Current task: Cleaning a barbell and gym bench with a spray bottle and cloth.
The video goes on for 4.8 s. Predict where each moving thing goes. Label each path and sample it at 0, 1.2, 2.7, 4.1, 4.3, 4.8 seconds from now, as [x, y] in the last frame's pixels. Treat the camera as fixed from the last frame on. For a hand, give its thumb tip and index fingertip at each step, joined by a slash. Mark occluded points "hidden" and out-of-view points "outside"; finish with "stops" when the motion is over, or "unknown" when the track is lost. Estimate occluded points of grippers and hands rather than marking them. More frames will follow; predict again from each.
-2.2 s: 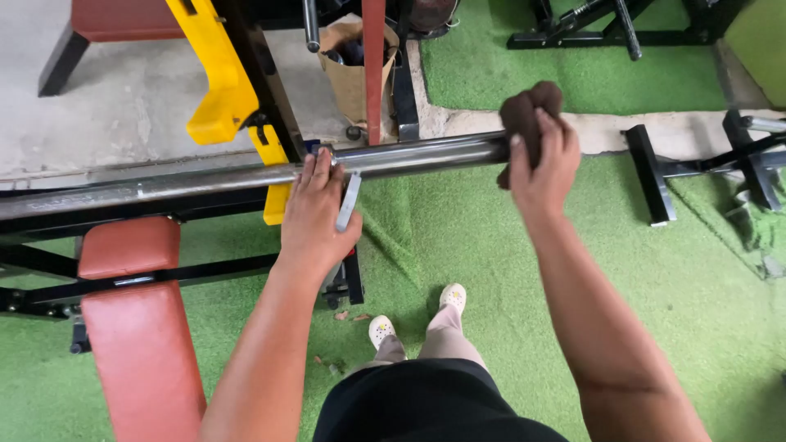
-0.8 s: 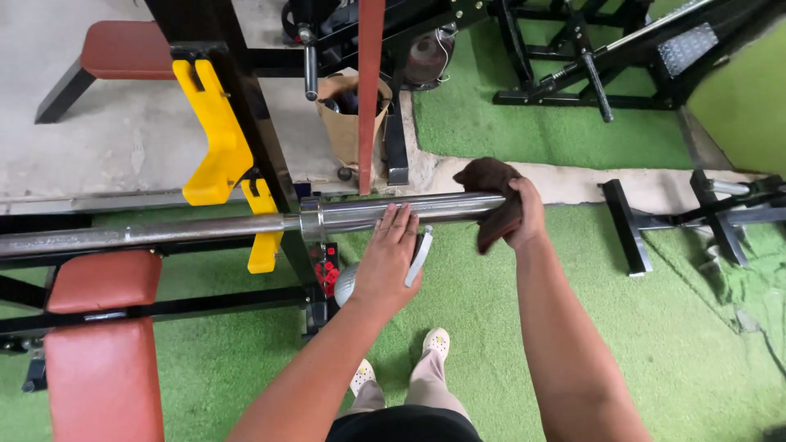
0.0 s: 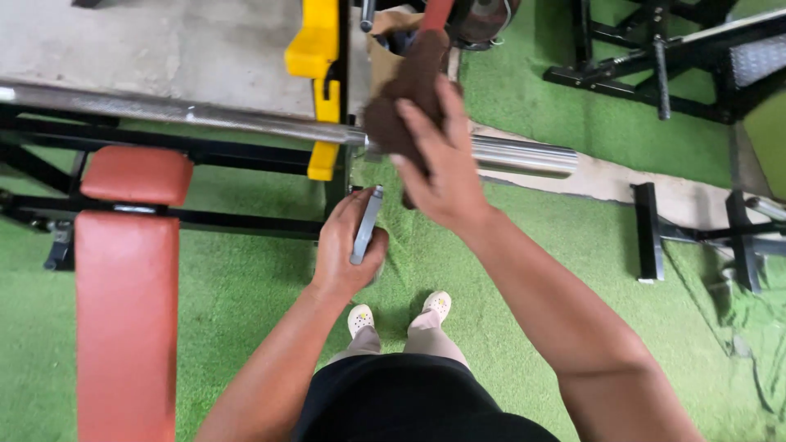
clear spray bottle with grey trigger: [366, 248] [329, 320] [176, 228] [282, 259] stops
dark brown cloth: [404, 104] [388, 162] [234, 154] [403, 187] [392, 195] [410, 240]
left hand: [374, 230]/[375, 188] [328, 296]/[309, 258] [192, 209]/[195, 182] [289, 249]/[292, 217] [286, 252]/[291, 219] [286, 254]/[291, 224]
right hand: [397, 160]/[404, 106] [406, 195]/[390, 151] [246, 201]/[224, 157] [387, 149]/[402, 146] [387, 174]/[398, 138] [414, 274]/[400, 246]

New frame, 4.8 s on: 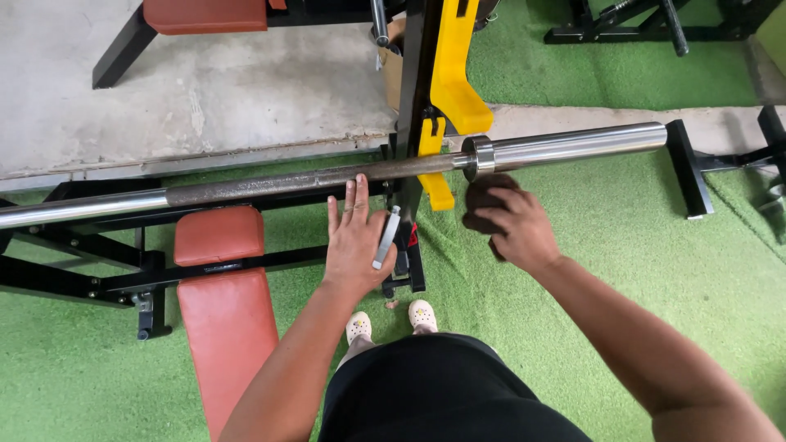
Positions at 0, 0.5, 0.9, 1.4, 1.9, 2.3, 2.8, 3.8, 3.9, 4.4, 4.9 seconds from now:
clear spray bottle with grey trigger: [382, 252] [284, 272] [246, 299] [315, 263] [164, 341] [230, 307] [270, 286] [447, 186] [462, 179] [484, 187] [475, 174]
dark brown cloth: [488, 206] [344, 179] [244, 202] [359, 189] [129, 240] [313, 207] [280, 187] [580, 32] [505, 32] [525, 55] [538, 54]
left hand: [387, 245]/[382, 216] [280, 238]/[273, 212] [244, 267]/[235, 242] [327, 220]/[321, 215] [161, 303]/[148, 285] [233, 270]/[220, 247] [281, 252]/[276, 226] [475, 150]/[473, 120] [489, 138]/[489, 102] [498, 142]/[488, 118] [495, 123]/[490, 91]
right hand: [500, 236]/[481, 214] [346, 196]/[313, 163] [273, 230]/[220, 190] [377, 202]/[358, 155] [148, 243]/[96, 199] [338, 212]/[303, 174] [314, 196]/[270, 158] [578, 52]/[601, 2] [513, 76]/[525, 18] [529, 67]/[513, 57] [579, 29]/[529, 28]

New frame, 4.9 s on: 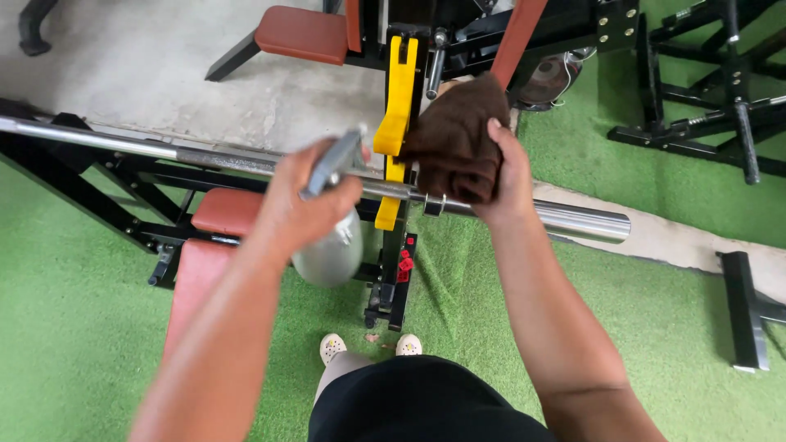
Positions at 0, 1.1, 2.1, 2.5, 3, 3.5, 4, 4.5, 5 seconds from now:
clear spray bottle with grey trigger: [328, 221] [295, 166] [272, 181] [214, 155] [185, 119] [245, 104] [293, 99] [320, 95] [300, 157]
dark brown cloth: [457, 141] [400, 108] [380, 64] [382, 118] [284, 14] outside [428, 56] outside outside
left hand: [353, 182]/[366, 156] [336, 149]/[351, 114] [317, 164]/[346, 144] [247, 145]/[282, 124] [220, 97]/[249, 87] [296, 76]/[309, 61] [358, 56]/[364, 37] [377, 44]/[369, 24] [354, 99]/[349, 76]
right hand: [484, 127]/[463, 118] [398, 136]/[409, 94] [399, 132]/[371, 69] [326, 153]/[343, 148] [323, 85]/[295, 59] [407, 50]/[362, 35] [437, 99]/[407, 64] [461, 41]/outside [451, 38]/outside

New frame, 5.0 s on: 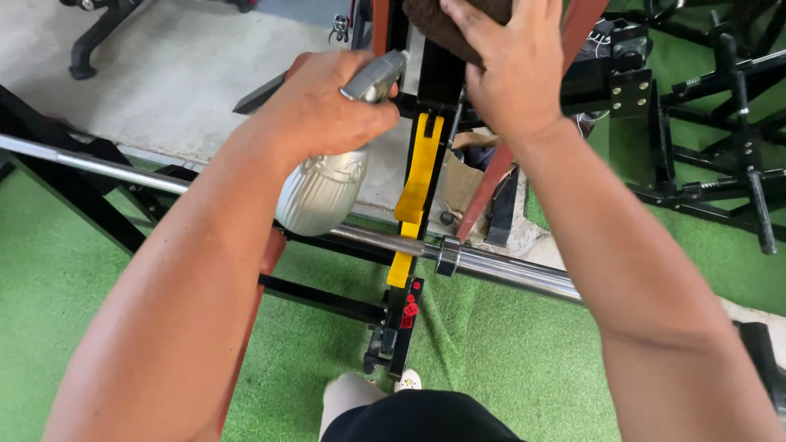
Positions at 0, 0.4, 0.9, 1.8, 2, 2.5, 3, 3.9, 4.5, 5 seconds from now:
clear spray bottle with grey trigger: [333, 162] [335, 212] [341, 256] [489, 228] [506, 235] [478, 268] [499, 209] [522, 54] [494, 173] [511, 72]
dark brown cloth: [454, 25] [472, 109] [462, 136] outside [418, 9] [423, 99] [386, 120] hidden [402, 201] outside
left hand: [390, 112]/[386, 91] [389, 169]/[387, 148] [381, 199]/[378, 180] [502, 161]/[481, 146] [512, 167]/[489, 151] [471, 208]/[452, 202] [484, 160]/[466, 150] outside [473, 144]/[451, 140] [494, 27]/[476, 15]
right hand: [482, 64]/[452, 11] [472, 141]/[475, 87] [464, 134]/[469, 108] outside [405, 87]/[413, 35] [424, 123]/[436, 67] [398, 173]/[383, 156] unknown

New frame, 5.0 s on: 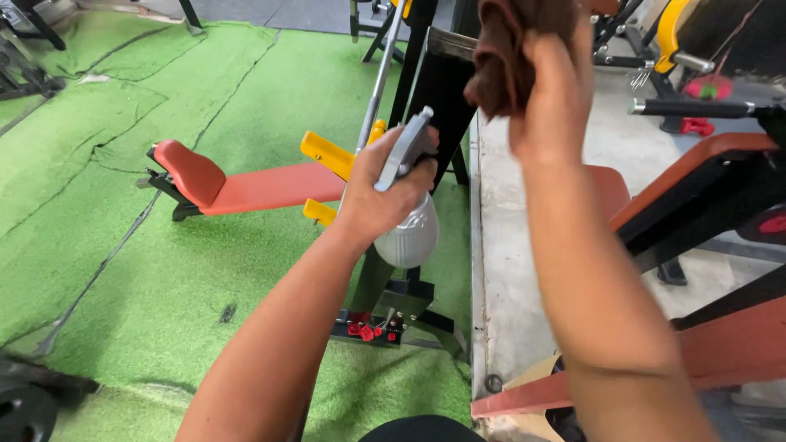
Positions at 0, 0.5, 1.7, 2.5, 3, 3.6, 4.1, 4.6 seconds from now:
clear spray bottle with grey trigger: [405, 205] [344, 242] [244, 395] outside [222, 403] [176, 300] [192, 229] [255, 174]
dark brown cloth: [513, 52] [436, 158] [297, 323] [306, 412] [317, 330] [353, 263] [327, 150] [385, 141]
left hand: [429, 166]/[432, 146] [377, 200]/[374, 184] [271, 370]/[284, 347] outside/[272, 439] [252, 379]/[267, 357] [202, 288]/[222, 276] [216, 219]/[233, 209] [276, 166]/[289, 159]
right hand: [529, 47]/[526, 11] [425, 202]/[417, 181] [289, 352]/[293, 324] outside/[293, 405] [305, 351]/[313, 308] [347, 269]/[356, 246] [319, 169]/[324, 138] [371, 145]/[374, 124]

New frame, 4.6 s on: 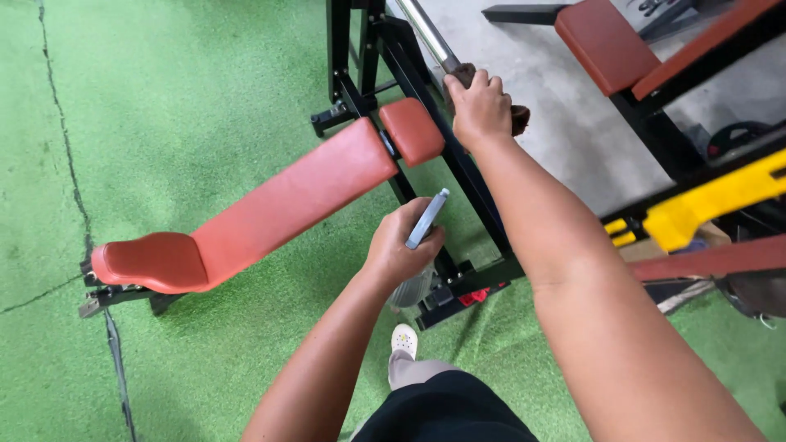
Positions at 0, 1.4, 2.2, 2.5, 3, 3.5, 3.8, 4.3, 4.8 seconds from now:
clear spray bottle with grey trigger: [414, 260] [342, 80] [350, 58] [350, 62] [352, 77] [372, 80] [338, 57] [335, 61] [373, 93]
dark brown cloth: [486, 98] outside [438, 65] [416, 31] [404, 14] [432, 63] outside [389, 10] [484, 146]
left hand: [441, 233]/[439, 210] [359, 54]/[362, 46] [373, 36]/[381, 30] [370, 44]/[380, 35] [372, 59]/[380, 50] [392, 63]/[400, 51] [348, 32]/[347, 13] [349, 42]/[354, 30] [396, 80]/[412, 74]
right hand: [464, 113]/[448, 81] [381, 10]/outside [428, 86]/[433, 39] [403, 50]/[411, 4] [400, 38]/outside [423, 86]/[427, 39] [364, 3]/outside [373, 8]/outside [465, 161]/[483, 115]

